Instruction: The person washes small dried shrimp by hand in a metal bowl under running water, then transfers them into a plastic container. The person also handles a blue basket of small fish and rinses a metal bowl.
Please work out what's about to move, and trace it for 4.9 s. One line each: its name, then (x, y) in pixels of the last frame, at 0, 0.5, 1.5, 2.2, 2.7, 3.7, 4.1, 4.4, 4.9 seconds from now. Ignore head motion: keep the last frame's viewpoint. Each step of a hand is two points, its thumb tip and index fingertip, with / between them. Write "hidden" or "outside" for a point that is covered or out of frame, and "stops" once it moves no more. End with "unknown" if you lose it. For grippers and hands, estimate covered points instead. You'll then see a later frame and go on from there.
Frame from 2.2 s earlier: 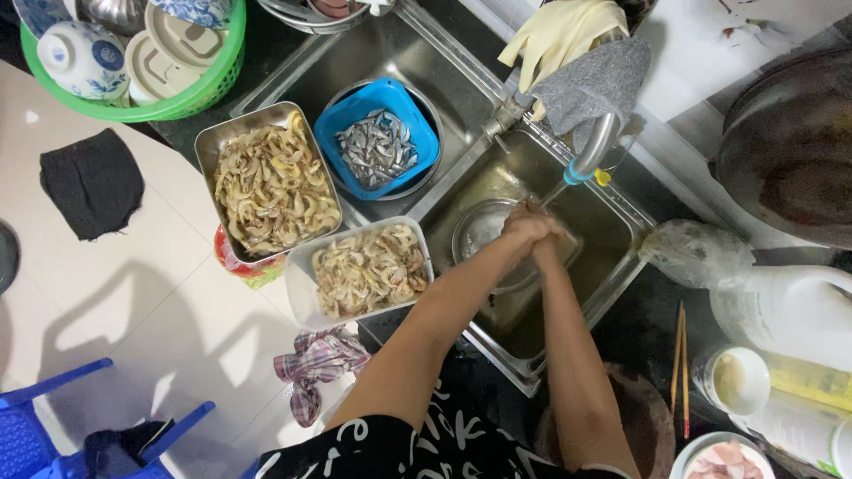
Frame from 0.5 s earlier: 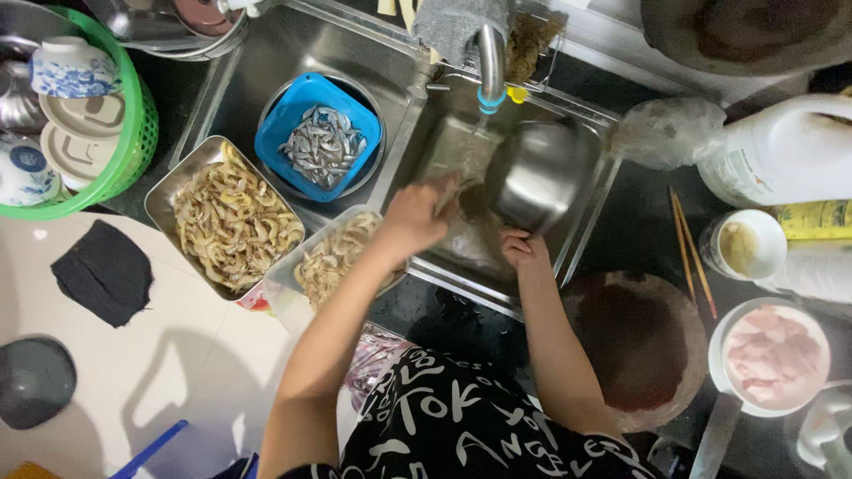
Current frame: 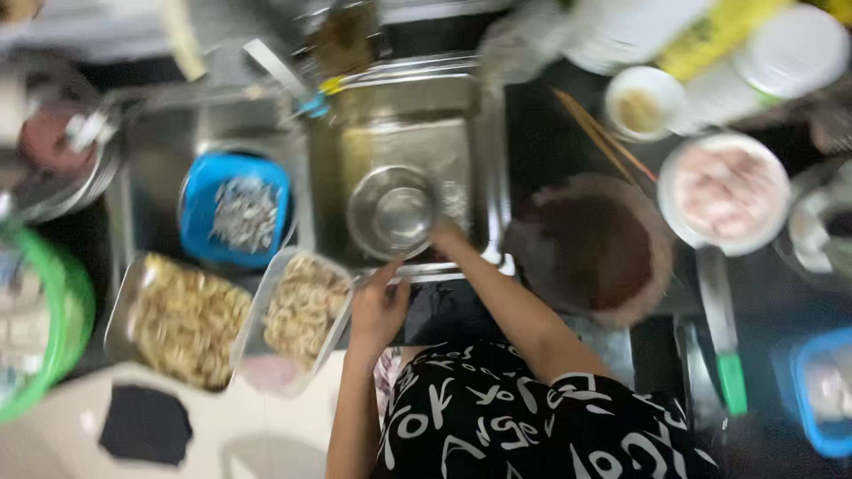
round stainless steel bowl: (395, 213) (414, 182) (414, 182) (414, 182) (414, 182) (414, 182) (414, 182) (414, 182) (406, 174)
blue basket of larger fish: (828, 390) (828, 390) (740, 323) (788, 372) (727, 354) (458, 285) (461, 289) (454, 284) (463, 289)
left hand: (405, 282)/(400, 257) (421, 277)/(419, 271) (633, 314)/(646, 307) (726, 336)/(734, 315) (633, 337)/(644, 306) (418, 324)/(405, 302) (421, 322)/(399, 309) (416, 321)/(395, 310) (420, 327)/(399, 312)
right hand: (425, 230)/(429, 228) (418, 260)/(408, 234) (770, 359)/(775, 363) (808, 411)/(827, 432) (762, 396)/(794, 401) (498, 254)/(515, 248) (500, 258)/(511, 253) (495, 217)/(500, 222) (432, 171)/(434, 179)

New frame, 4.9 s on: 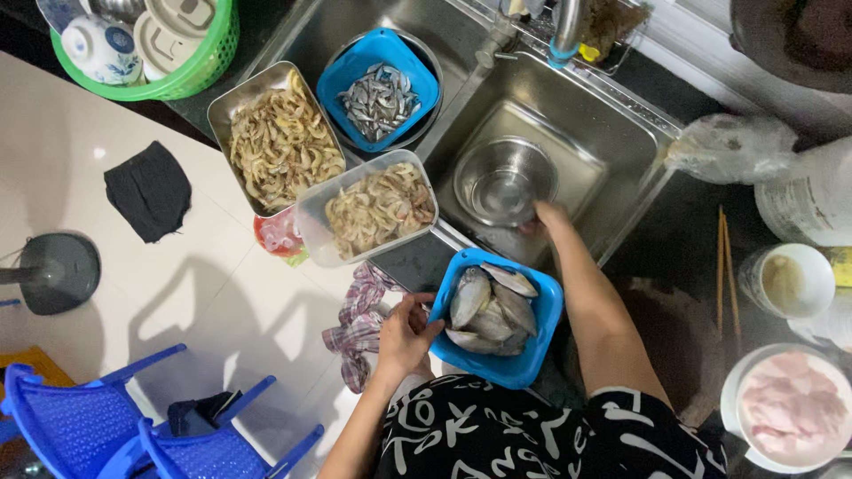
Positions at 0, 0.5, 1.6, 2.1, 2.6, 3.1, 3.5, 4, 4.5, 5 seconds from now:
round stainless steel bowl: (505, 181) (517, 162) (530, 159) (567, 191) (544, 189) (529, 182) (530, 211) (561, 198) (599, 184) (594, 153)
blue basket of larger fish: (495, 317) (488, 314) (508, 338) stops
metal tap lever: (503, 56) (503, 56) (503, 56) (499, 69) (493, 81) (491, 83) (488, 76) (499, 67) (553, 84) (553, 84)
left hand: (440, 322)/(431, 297) (435, 321)/(430, 299) (427, 244)/(425, 226) (498, 123)/(514, 66) (485, 128)/(500, 86) (501, 111)/(503, 95) (504, 96)/(504, 90) (504, 87)/(501, 81) (552, 214)/(537, 161) (531, 179)/(510, 122)
right hand: (528, 193)/(524, 201) (554, 191)/(552, 192) (577, 190)/(587, 155) (607, 222)/(621, 208) (570, 220)/(570, 223) (560, 211)/(560, 212) (569, 225)/(567, 228) (570, 230)/(568, 242) (591, 220)/(581, 227) (616, 190)/(618, 186)

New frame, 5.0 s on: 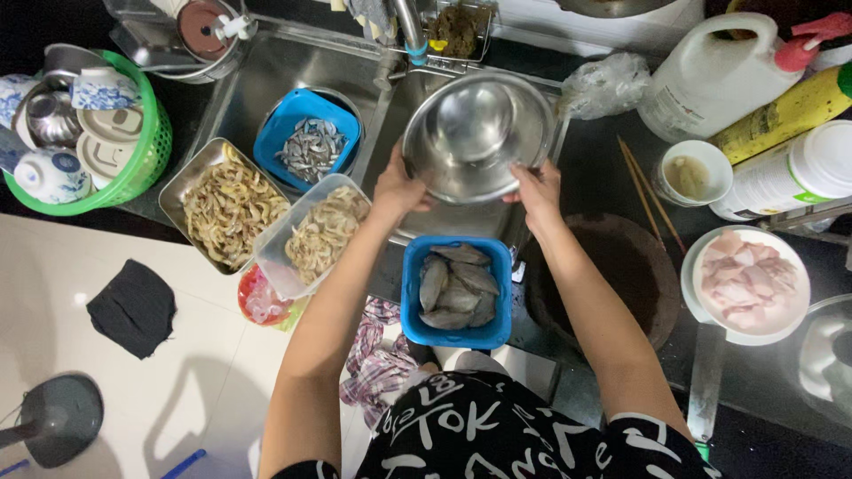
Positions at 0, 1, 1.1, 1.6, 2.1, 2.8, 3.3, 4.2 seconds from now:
round stainless steel bowl: (478, 136) (446, 146) (448, 141) (450, 144) (473, 154) (498, 201) (486, 225) (454, 256)
blue basket of larger fish: (457, 291) (457, 291) (457, 291) (457, 291) (457, 291) (453, 363) (438, 363) (461, 376)
metal tap lever: (395, 76) (401, 87) (403, 81) (401, 84) (388, 75) (389, 140) stops
left hand: (434, 174)/(402, 134) (407, 119)/(406, 92) (408, 121)/(407, 89) (416, 123)/(403, 88) (414, 89)/(403, 74) (389, 323)/(389, 294) (383, 375)/(374, 354) (420, 307)/(402, 278)
right hand: (515, 163)/(517, 159) (484, 151)/(470, 109) (483, 144)/(469, 106) (476, 144)/(461, 110) (511, 152)/(491, 118) (538, 229)/(547, 189) (521, 257)/(524, 214) (518, 324)/(516, 294)

